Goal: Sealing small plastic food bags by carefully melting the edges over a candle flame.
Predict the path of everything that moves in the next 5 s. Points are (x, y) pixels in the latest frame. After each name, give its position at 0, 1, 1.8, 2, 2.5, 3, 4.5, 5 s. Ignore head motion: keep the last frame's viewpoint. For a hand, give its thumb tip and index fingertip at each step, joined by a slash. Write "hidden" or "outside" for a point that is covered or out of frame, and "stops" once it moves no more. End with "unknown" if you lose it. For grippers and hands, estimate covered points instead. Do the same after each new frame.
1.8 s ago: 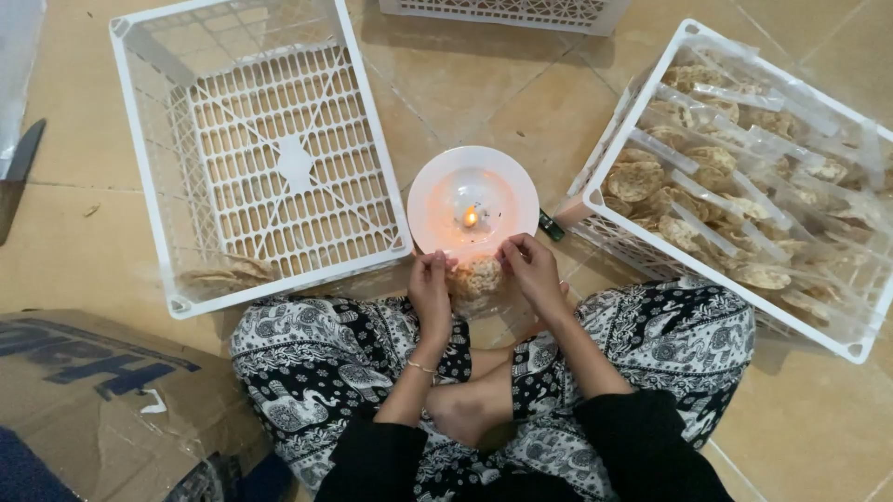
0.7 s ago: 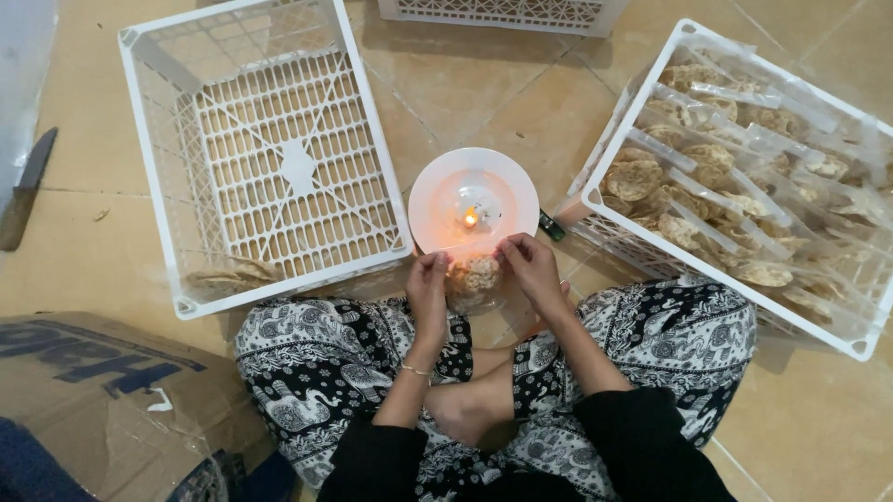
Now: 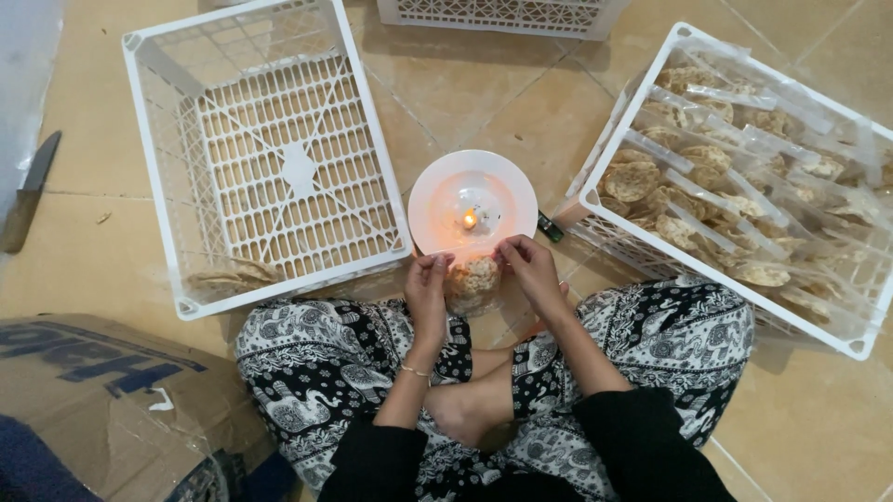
left hand: (442, 257)/(443, 259) (444, 259)/(447, 262) (437, 258)/(438, 264) (432, 261)/(435, 267) (426, 262)/(428, 269) (425, 265)/(428, 270) (422, 258)/(422, 268) (420, 258)/(422, 269)
right hand: (501, 243)/(494, 247) (509, 240)/(504, 243) (496, 237)/(491, 241) (490, 235)/(487, 241) (480, 237)/(478, 243) stops

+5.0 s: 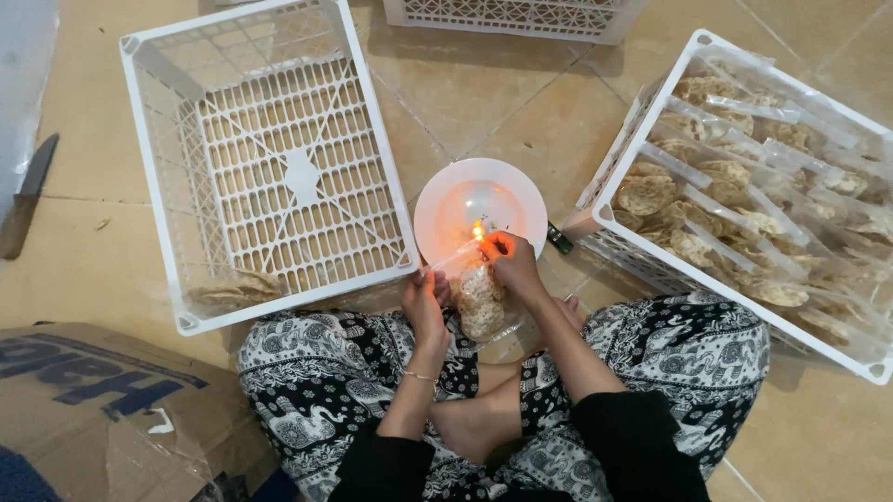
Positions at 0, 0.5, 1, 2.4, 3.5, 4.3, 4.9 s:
left hand: (426, 270)/(427, 281) (430, 268)/(431, 280) (433, 266)/(435, 272) (430, 273)/(437, 276) (439, 273)/(443, 275) (442, 271)/(446, 273) (445, 269)/(448, 272)

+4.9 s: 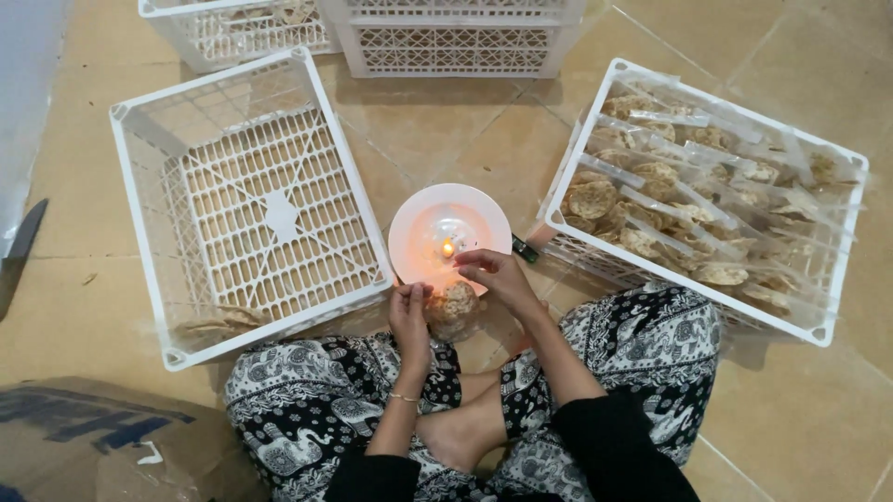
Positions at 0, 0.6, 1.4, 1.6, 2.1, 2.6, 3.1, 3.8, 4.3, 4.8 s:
right hand: (453, 271)/(455, 259) (459, 264)/(459, 262) (459, 264)/(458, 268) (462, 260)/(462, 267) (462, 256)/(461, 264) stops

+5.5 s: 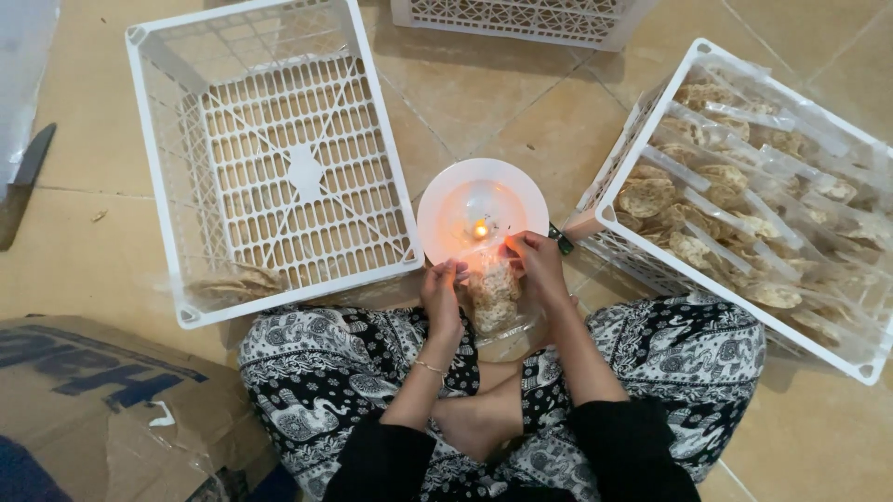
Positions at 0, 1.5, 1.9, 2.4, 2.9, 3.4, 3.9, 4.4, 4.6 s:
right hand: (506, 239)/(501, 246) (494, 253)/(497, 242) (509, 243)/(501, 244) (504, 239)/(501, 246) (505, 235)/(500, 246) stops

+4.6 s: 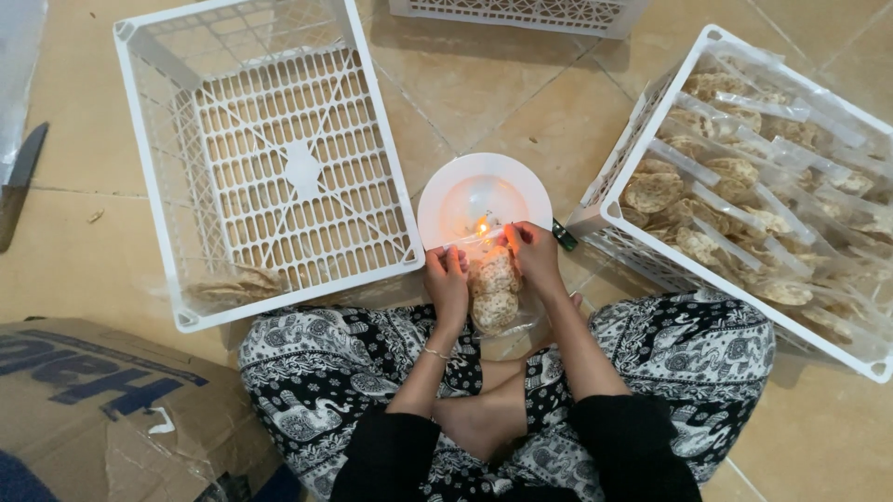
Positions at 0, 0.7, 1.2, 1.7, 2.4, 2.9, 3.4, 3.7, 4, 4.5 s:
small clear plastic bag of crackers: (494, 286) (498, 283) (501, 287) (499, 288) (504, 293) (506, 298) (506, 299) (502, 300) (505, 302) (500, 293)
left hand: (450, 248)/(453, 251) (455, 248)/(458, 251) (458, 250)/(463, 252) (464, 256)/(469, 258) (473, 258)/(475, 263) (482, 263)/(481, 270) (484, 264)/(485, 270) (487, 263)/(487, 268) (494, 265)/(492, 266) (474, 255)/(479, 261)
right hand: (507, 228)/(502, 235) (514, 230)/(506, 238) (519, 229)/(510, 241) (505, 240)/(505, 243) (504, 257)/(507, 245) (509, 259)/(513, 230) (511, 262)/(501, 243) (501, 265)/(496, 253) (498, 265)/(489, 251) (514, 254)/(512, 229)

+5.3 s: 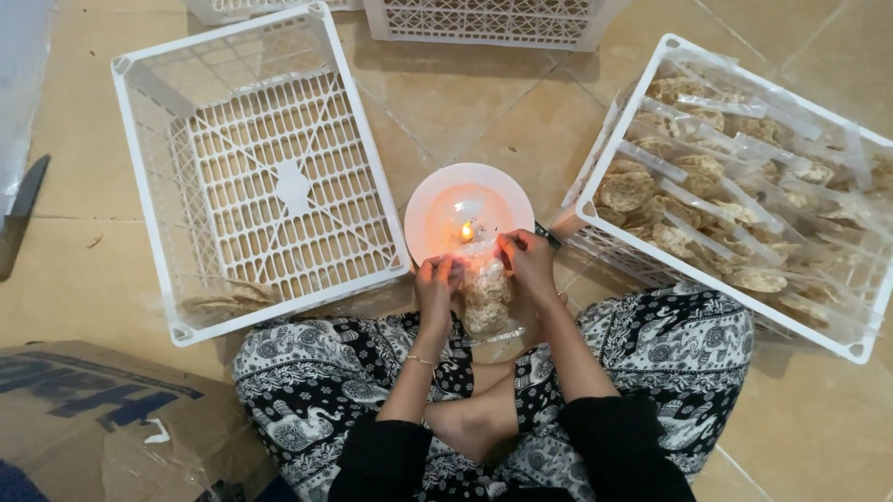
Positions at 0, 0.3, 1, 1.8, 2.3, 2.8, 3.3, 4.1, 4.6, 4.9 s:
left hand: (448, 256)/(452, 260) (445, 253)/(452, 259) (447, 252)/(454, 256) (447, 250)/(455, 253) (452, 249)/(458, 253) (455, 250)/(461, 255) (463, 259)/(468, 263) (464, 259)/(470, 264) (451, 256)/(455, 259) (451, 255)/(455, 256)
right hand: (498, 236)/(495, 242) (497, 234)/(494, 241) (498, 232)/(495, 239) (498, 232)/(494, 239) (501, 231)/(498, 238) (506, 232)/(503, 239) (488, 255)/(485, 242) (483, 255)/(480, 244) (505, 243)/(503, 248) (507, 238)/(505, 245)

